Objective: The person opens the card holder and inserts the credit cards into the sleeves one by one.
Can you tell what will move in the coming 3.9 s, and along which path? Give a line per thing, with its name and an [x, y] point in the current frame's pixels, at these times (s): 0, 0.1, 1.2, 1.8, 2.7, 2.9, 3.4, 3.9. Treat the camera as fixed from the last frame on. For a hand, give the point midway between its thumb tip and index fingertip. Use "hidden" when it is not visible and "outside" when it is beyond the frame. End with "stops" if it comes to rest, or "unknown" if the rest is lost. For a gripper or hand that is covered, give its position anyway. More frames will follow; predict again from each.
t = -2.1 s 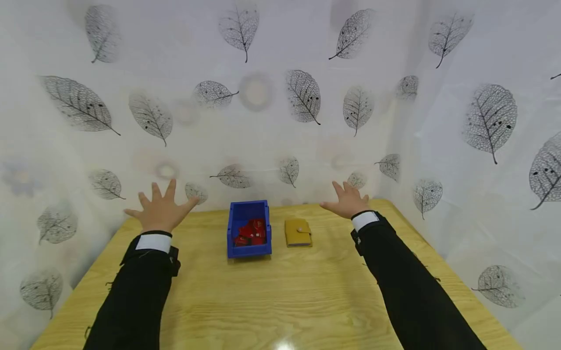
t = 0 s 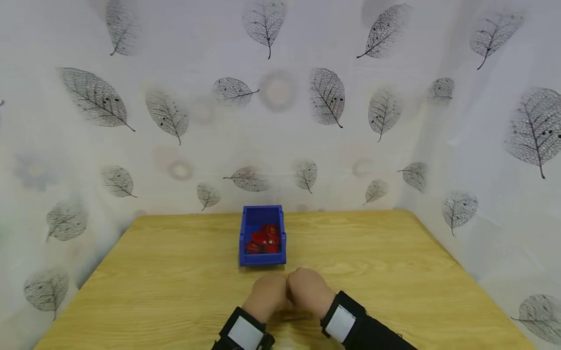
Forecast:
yellow card holder: [289, 306] [289, 307] [294, 295] [280, 291] stops
left hand: [289, 302] [289, 300] [286, 290] [248, 287] [285, 278] [268, 284] [249, 296] [252, 285]
right hand: [293, 296] [293, 294] [313, 277] [323, 278] stops

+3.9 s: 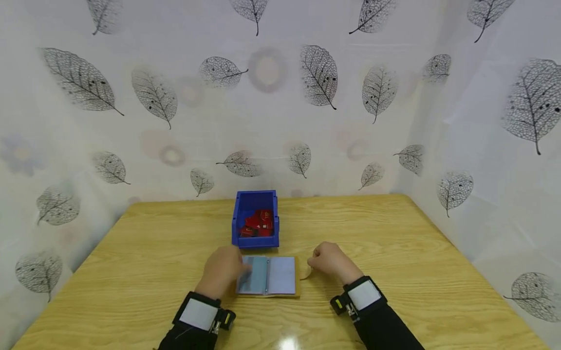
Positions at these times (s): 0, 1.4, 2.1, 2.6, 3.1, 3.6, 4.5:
red VIP card: hidden hidden hidden [260, 209] [260, 259] [259, 271] [263, 272]
left hand: [244, 269] [262, 219] [255, 217] [254, 209] [252, 261] [252, 273] [256, 270]
right hand: [315, 265] [317, 266] [317, 266] [313, 265] [285, 276] stops

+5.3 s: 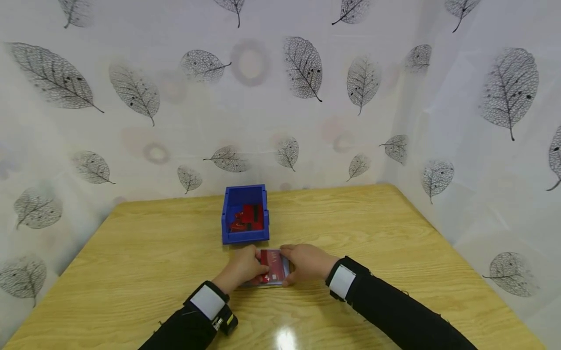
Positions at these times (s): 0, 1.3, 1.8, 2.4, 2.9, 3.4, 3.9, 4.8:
yellow card holder: [264, 269] [281, 266] [279, 267] stops
red VIP card: [272, 266] [294, 263] [287, 262] [276, 266] [267, 269] stops
left hand: [266, 268] [263, 273] [262, 274] [259, 279] [255, 283] [257, 284] [257, 268] [256, 225]
right hand: [279, 269] [293, 258] [291, 253] [272, 255] [267, 277] [270, 281] [290, 272] [290, 274]

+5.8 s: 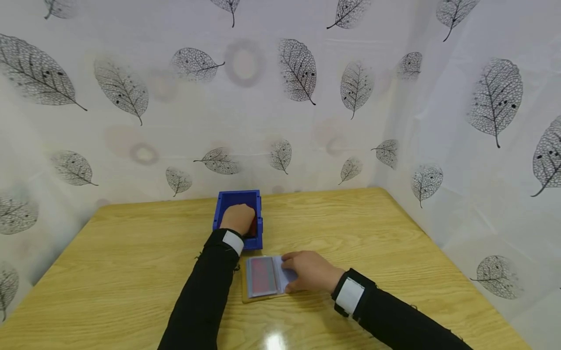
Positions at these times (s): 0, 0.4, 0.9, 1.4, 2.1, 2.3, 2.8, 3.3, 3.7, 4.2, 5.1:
red VIP card: hidden [246, 194] [279, 213] [282, 226] [284, 267] [285, 268] [283, 270] [282, 272] [281, 268] [266, 272] [263, 274]
left hand: [246, 221] [241, 198] [272, 219] [273, 234] [259, 279] stops
right hand: [283, 279] [283, 279] [281, 236] [291, 227] [291, 262] [291, 263] [289, 264] [289, 268] [286, 264] [273, 270] [270, 268]

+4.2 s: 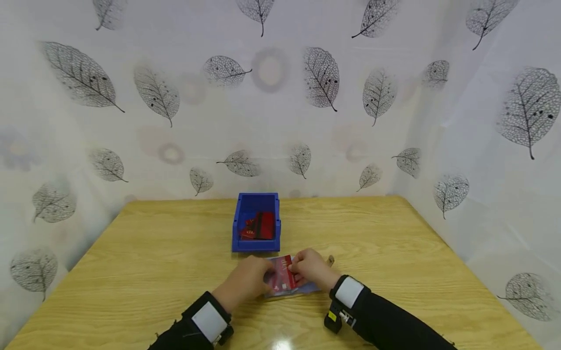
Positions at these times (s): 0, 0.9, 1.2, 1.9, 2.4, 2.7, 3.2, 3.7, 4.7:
red card with black stripe: [264, 226] [264, 226] [264, 226] [264, 226] [264, 226] [264, 226] [268, 224] [265, 225] [281, 276]
left hand: [274, 284] [275, 284] [276, 284] [270, 257] [266, 230] [266, 228] [264, 226] [255, 225] [275, 264]
right hand: [290, 272] [288, 269] [289, 268] [302, 275] stops

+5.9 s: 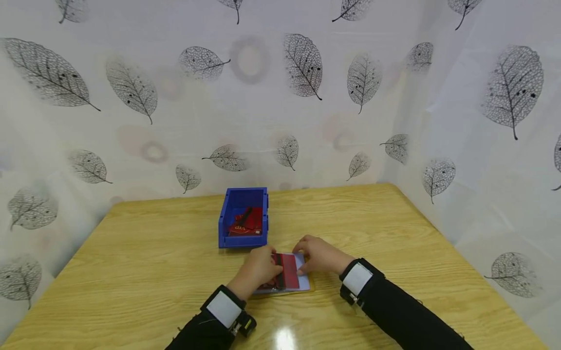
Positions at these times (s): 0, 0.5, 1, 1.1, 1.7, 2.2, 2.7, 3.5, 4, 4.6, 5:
red card with black stripe: [287, 271] [289, 271] [294, 272] [297, 273] [300, 274] [298, 273] [293, 272] [268, 271] stops
left hand: [278, 262] [281, 264] [290, 270] [298, 275] [298, 261] [266, 286] [261, 281] [259, 276] stops
right hand: [294, 265] [295, 265] [294, 264] [295, 264] [295, 263] [293, 264] [292, 267] [266, 261] [268, 292] [291, 280] [293, 278]

